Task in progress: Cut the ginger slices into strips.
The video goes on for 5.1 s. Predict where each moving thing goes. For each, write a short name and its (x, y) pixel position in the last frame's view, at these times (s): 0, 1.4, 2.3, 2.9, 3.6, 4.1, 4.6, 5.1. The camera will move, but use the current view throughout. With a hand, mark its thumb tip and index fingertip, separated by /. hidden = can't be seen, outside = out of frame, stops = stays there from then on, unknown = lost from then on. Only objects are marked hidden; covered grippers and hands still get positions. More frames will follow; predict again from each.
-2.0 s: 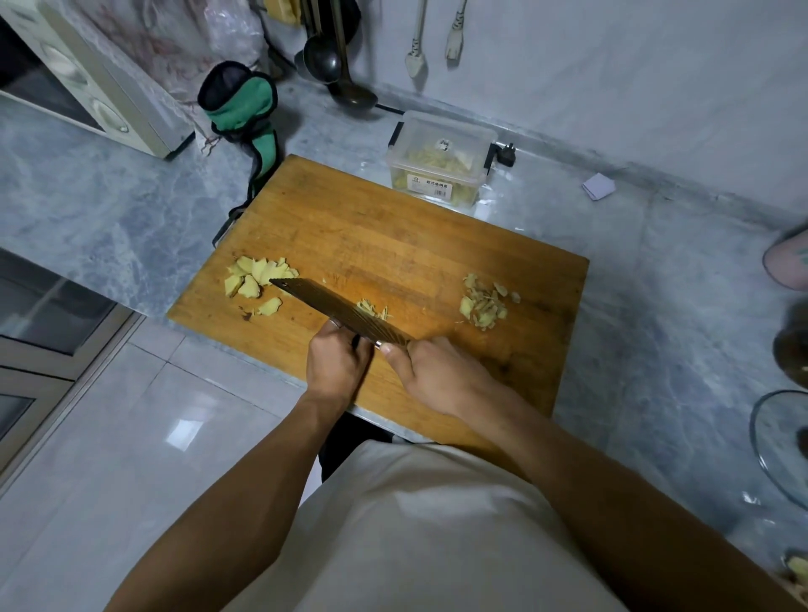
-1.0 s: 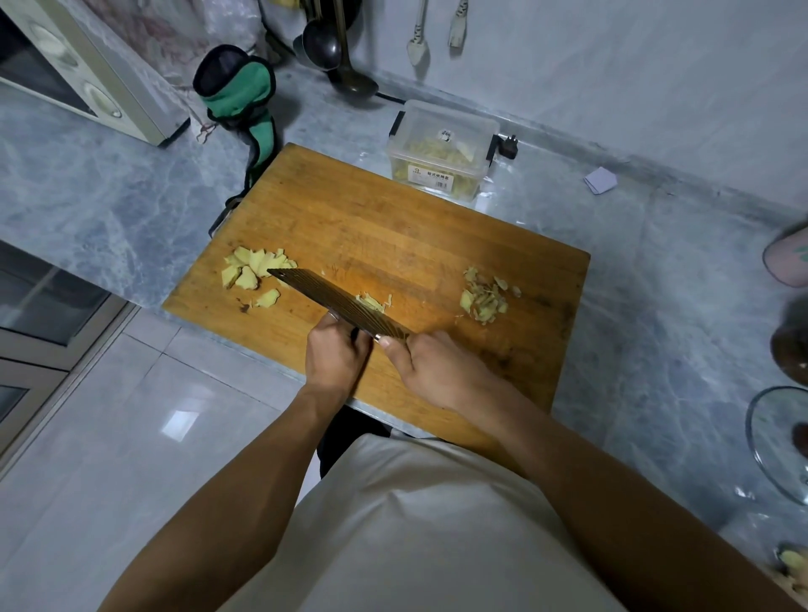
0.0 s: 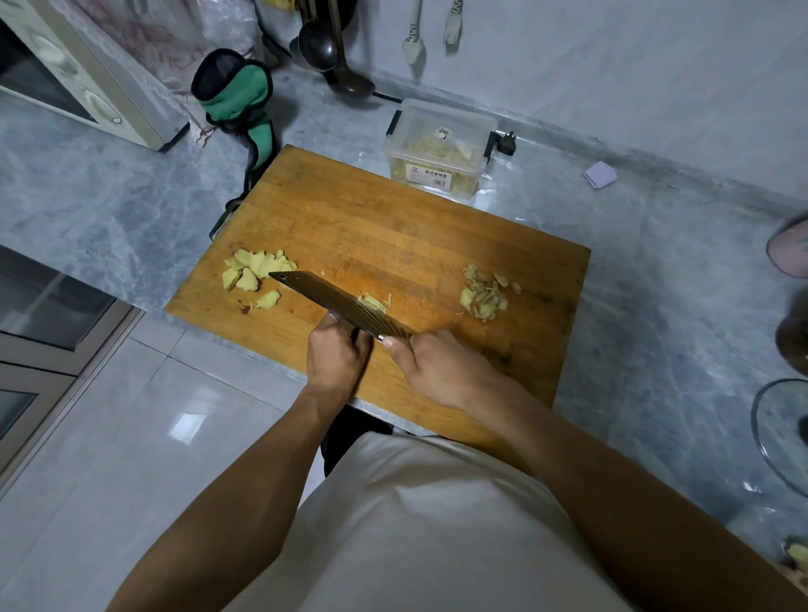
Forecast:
left hand: (354, 335)/(349, 344) (363, 328)/(361, 330) (371, 332)/(366, 334) (367, 331)/(367, 334) (366, 333)/(368, 336) (365, 334)/(364, 342) (366, 335)/(367, 342) (365, 333)/(367, 334)
right hand: (384, 334)/(418, 376) (395, 325)/(422, 371) (393, 326)/(425, 371) (395, 327)/(421, 371) (397, 331)/(421, 374) (399, 329)/(421, 371) (405, 330)/(419, 372) (406, 329)/(443, 376)

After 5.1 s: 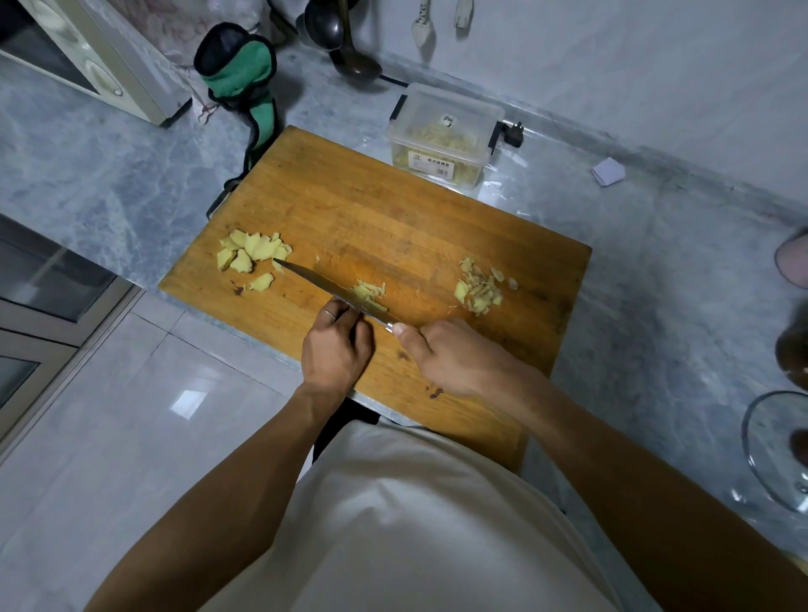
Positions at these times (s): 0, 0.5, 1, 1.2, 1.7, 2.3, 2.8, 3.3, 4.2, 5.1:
kitchen cleaver: (355, 302) (355, 298) (355, 300) (352, 301) (351, 302) (354, 301) (355, 298) (355, 292) (376, 280) (378, 322)
left hand: (356, 321)/(359, 322) (356, 321)/(360, 323) (356, 320)/(360, 321) (357, 322)/(359, 322) (357, 326)/(358, 327) (359, 321)/(359, 321) (359, 320)/(360, 313) (359, 319)/(359, 314) (340, 315)/(350, 302) (371, 267)/(372, 273)
right hand: (394, 320)/(429, 368) (394, 320)/(429, 369) (393, 318)/(427, 372) (392, 323)/(407, 365) (393, 324)/(415, 372) (390, 318)/(427, 368) (391, 317)/(427, 370) (394, 310)/(428, 361) (412, 290)/(429, 344) (410, 357)/(447, 343)

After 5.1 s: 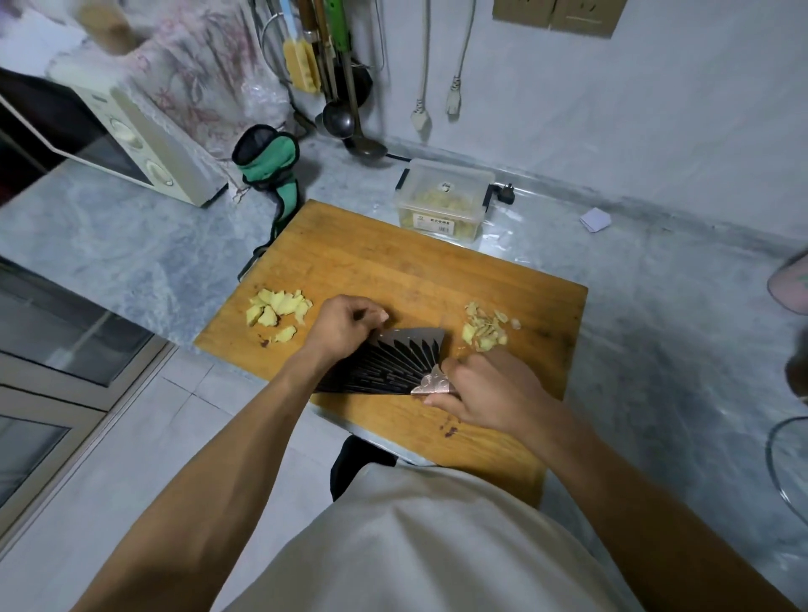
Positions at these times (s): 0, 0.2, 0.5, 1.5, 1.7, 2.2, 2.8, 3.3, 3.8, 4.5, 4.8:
kitchen cleaver: (391, 362) (412, 336) (432, 298) (424, 271) (417, 263) (411, 260) (402, 263) (401, 263) (390, 284) (327, 271) (325, 279)
bunch of ginger strips: (380, 336) (380, 336) (380, 336) (354, 272) (351, 264) (344, 261) stops
ginger slice: hidden hidden hidden hidden hidden hidden hidden hidden hidden (257, 311) (239, 314)
left hand: (384, 313)/(385, 319) (353, 292)/(355, 292) (362, 333)/(365, 326) (350, 271)/(360, 266) (348, 247)/(356, 247) (356, 309)/(379, 276) (323, 282)/(330, 279) (334, 260)/(339, 250) (265, 324)/(277, 316) (248, 314)/(254, 310) (232, 313)/(238, 317)
right hand: (423, 393)/(456, 380) (438, 370)/(474, 374) (457, 333)/(487, 364) (448, 299)/(469, 343) (441, 291)/(458, 336) (432, 284)/(446, 332) (424, 289)/(439, 336) (424, 289)/(437, 334) (414, 315)/(430, 357) (351, 304)/(366, 343) (344, 312)/(362, 354)

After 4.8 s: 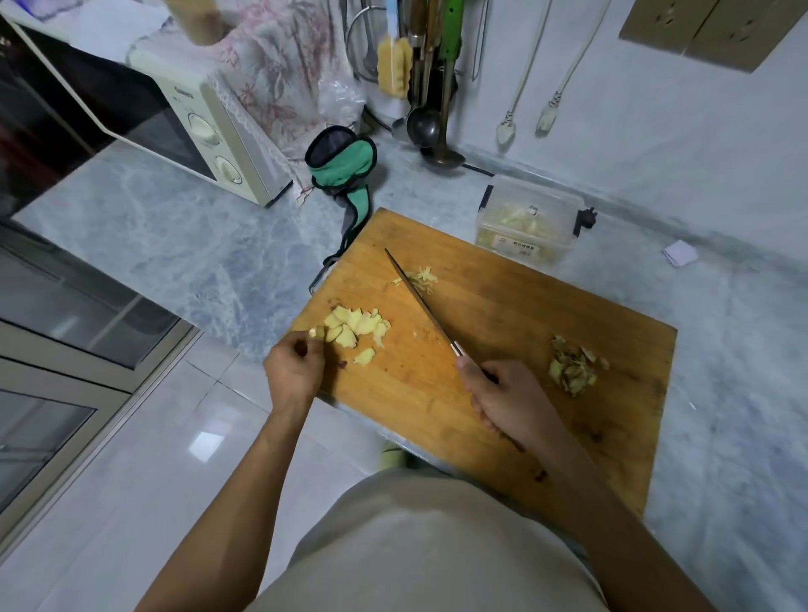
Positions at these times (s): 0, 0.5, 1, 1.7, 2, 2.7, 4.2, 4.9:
kitchen cleaver: (433, 317) (466, 329) (469, 324) (467, 315) (461, 322) (501, 343) (495, 379) (502, 382)
ginger slice: (317, 333) (398, 368) (436, 374) stops
ginger slice: hidden (334, 335) (334, 335) (336, 331) (329, 326) (438, 364) (466, 382) (468, 384)
left hand: (314, 334)/(316, 336) (396, 368)/(399, 366) (417, 353)/(418, 358) (332, 338)/(333, 329) (328, 325)/(330, 322) (431, 367)/(440, 355) (452, 386)/(450, 376) (452, 388)/(458, 379)
right hand: (457, 355)/(470, 399) (489, 370)/(504, 415) (492, 365)/(505, 409) (488, 353)/(500, 396) (485, 360)/(496, 400) (529, 382)/(546, 424) (533, 399)/(542, 442) (541, 398)/(551, 442)

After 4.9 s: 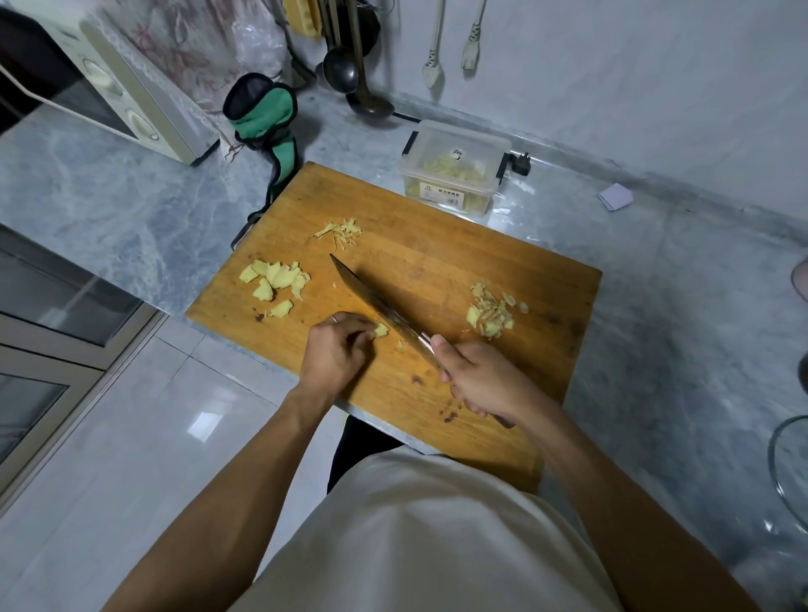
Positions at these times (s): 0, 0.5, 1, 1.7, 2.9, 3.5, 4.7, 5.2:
kitchen cleaver: (395, 321) (402, 315) (405, 316) (389, 319) (376, 330) stops
ginger slice: (377, 329) (364, 318) (380, 334) (374, 328) hidden hidden hidden hidden
left hand: (365, 336)/(372, 327) (350, 317)/(364, 313) (372, 350)/(375, 341) (368, 340)/(370, 330) (366, 346)/(371, 337) (364, 346)/(367, 340) stops
right hand: (432, 334)/(445, 379) (439, 330)/(447, 378) (442, 331)/(448, 377) (421, 328)/(433, 377) (413, 343)/(448, 391) (414, 347)/(434, 390) (411, 346)/(425, 381) (410, 343)/(441, 382)

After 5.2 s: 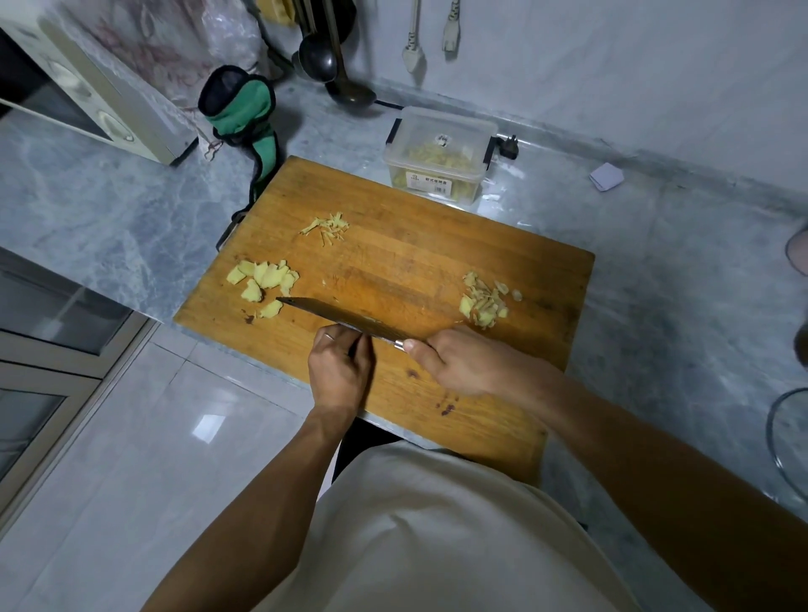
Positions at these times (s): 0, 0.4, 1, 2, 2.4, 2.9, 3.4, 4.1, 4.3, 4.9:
right hand: (402, 337)/(436, 376) (412, 321)/(435, 360) (405, 324)/(456, 360) (403, 331)/(449, 368) (399, 329)/(445, 367) stops

